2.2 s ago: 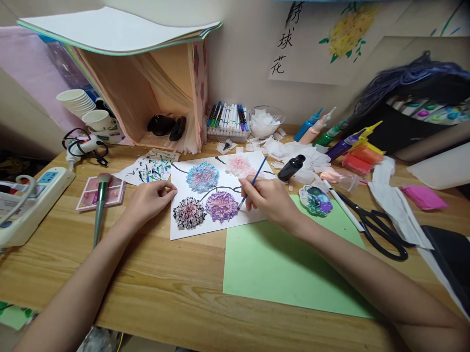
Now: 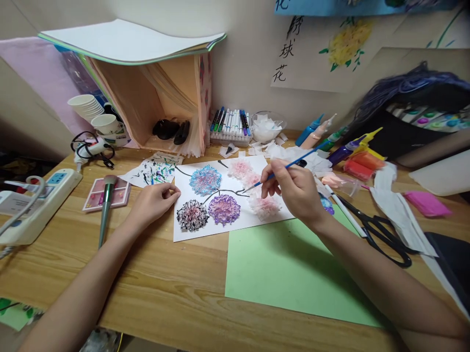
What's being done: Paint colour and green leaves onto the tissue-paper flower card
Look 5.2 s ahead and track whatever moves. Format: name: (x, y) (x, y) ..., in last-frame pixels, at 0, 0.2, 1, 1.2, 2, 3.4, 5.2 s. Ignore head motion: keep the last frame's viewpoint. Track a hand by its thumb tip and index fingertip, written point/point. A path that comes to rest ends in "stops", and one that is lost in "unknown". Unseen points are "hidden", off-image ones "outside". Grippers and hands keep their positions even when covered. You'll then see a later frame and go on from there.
thin blue paintbrush: (279, 170) (296, 164) (310, 164) (298, 169) (282, 175) (149, 185) (152, 173)
left hand: (179, 194)/(178, 196) (178, 194)/(178, 196) (177, 194)/(177, 197) (178, 193)/(177, 197) (178, 194)/(177, 196) (146, 199)/(147, 202) (142, 185)/(149, 188)
right hand: (273, 161)/(263, 183) (279, 158)/(266, 176) (292, 155)/(288, 182) (284, 163)/(285, 186) (271, 169)/(270, 187) (154, 205)/(151, 202) (157, 178)/(157, 182)

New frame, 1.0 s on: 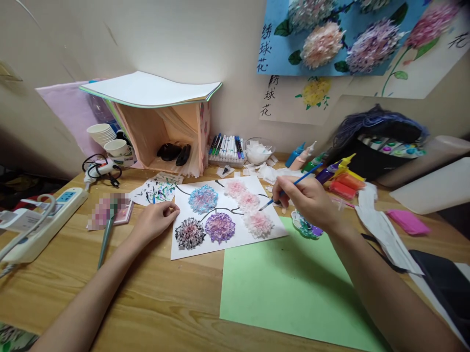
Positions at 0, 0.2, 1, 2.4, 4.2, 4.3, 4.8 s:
thin blue paintbrush: (289, 187) (281, 191) (270, 195) (153, 203) (157, 191) (158, 192) (158, 196)
left hand: (178, 211)/(177, 214) (179, 211)/(177, 214) (179, 211)/(177, 214) (148, 216)/(149, 219) (146, 203)/(152, 205) (139, 208)/(144, 209) (137, 213)/(144, 217)
right hand: (274, 180)/(274, 202) (269, 186)/(272, 205) (259, 190)/(261, 206) (156, 221)/(154, 219) (161, 196)/(160, 200) (167, 192)/(168, 198) (172, 198)/(171, 202)

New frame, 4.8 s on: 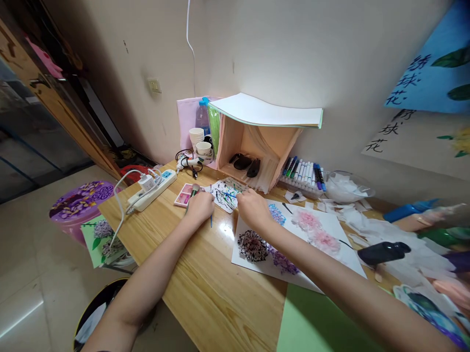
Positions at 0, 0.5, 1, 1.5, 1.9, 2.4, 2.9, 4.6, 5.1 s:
thin blue paintbrush: (231, 196) (237, 193) (239, 192) (236, 191) (241, 184) (238, 191) (231, 199) (219, 203) (218, 203)
right hand: (244, 202)/(240, 205) (246, 200)/(244, 206) (250, 193)/(250, 200) (246, 194)/(244, 201) (245, 191)/(241, 197) (248, 196)/(246, 203) (238, 201)/(237, 202) (227, 211)/(223, 208) (225, 213)/(221, 212)

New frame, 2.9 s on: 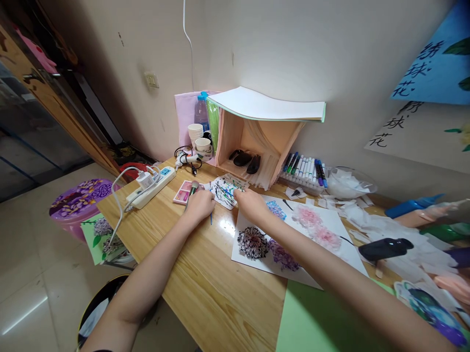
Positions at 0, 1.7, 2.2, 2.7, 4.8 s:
thin blue paintbrush: (231, 196) (218, 200) (217, 200) (218, 203) hidden
right hand: (237, 198)/(237, 199) (226, 208)/(223, 205) (225, 211)/(221, 209) (225, 214)/(222, 217) unknown

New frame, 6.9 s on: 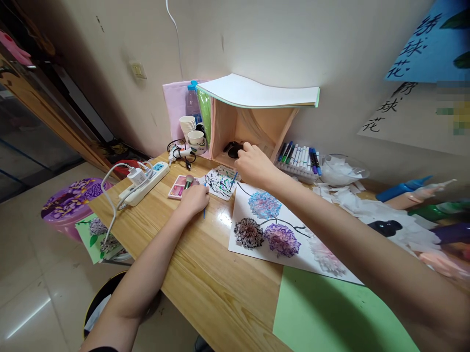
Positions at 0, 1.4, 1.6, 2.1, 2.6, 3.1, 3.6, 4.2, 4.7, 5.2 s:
thin blue paintbrush: (236, 174) outside hidden (405, 255) (316, 255) (308, 254) stops
black nozzle cap: hidden hidden hidden hidden hidden hidden hidden (362, 196) (400, 208) (460, 228)
left hand: (205, 196)/(207, 198) (262, 199)/(257, 192) (378, 234)/(356, 217) outside/(444, 284) (305, 284)/(302, 312) (293, 225)/(283, 243) (302, 180)/(295, 174) (334, 201)/(323, 203) (375, 220)/(357, 221) (390, 217)/(380, 221)

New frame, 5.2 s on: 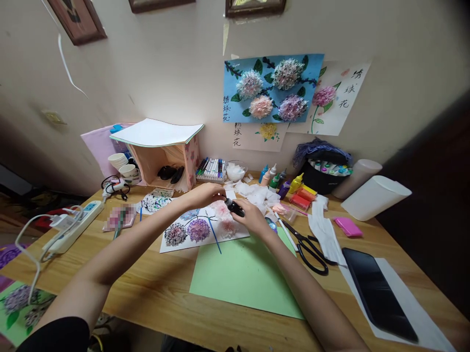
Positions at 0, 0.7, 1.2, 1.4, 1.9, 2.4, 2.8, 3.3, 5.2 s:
black paint bottle: (235, 208) (237, 205) (238, 205) (235, 209) (239, 206) (247, 213) (248, 208) (257, 166) (250, 177)
black nozzle cap: (225, 198) (232, 195) (234, 187) (234, 188) (238, 184) (246, 185) (245, 181) (261, 156) (252, 170)
left hand: (225, 199)/(226, 202) (233, 195)/(232, 192) (239, 194)/(238, 190) (232, 197)/(247, 186) (241, 195)/(253, 173) (249, 193)/(264, 175) (255, 190)/(259, 179) (265, 159)/(263, 158) (158, 227)/(158, 233)
right hand: (233, 213)/(229, 203) (232, 208)/(228, 198) (232, 206)/(231, 193) (232, 210)/(228, 199) (236, 207)/(232, 196) (255, 201)/(236, 202) (256, 198)/(234, 196) (305, 172)/(293, 172) (223, 247)/(224, 249)

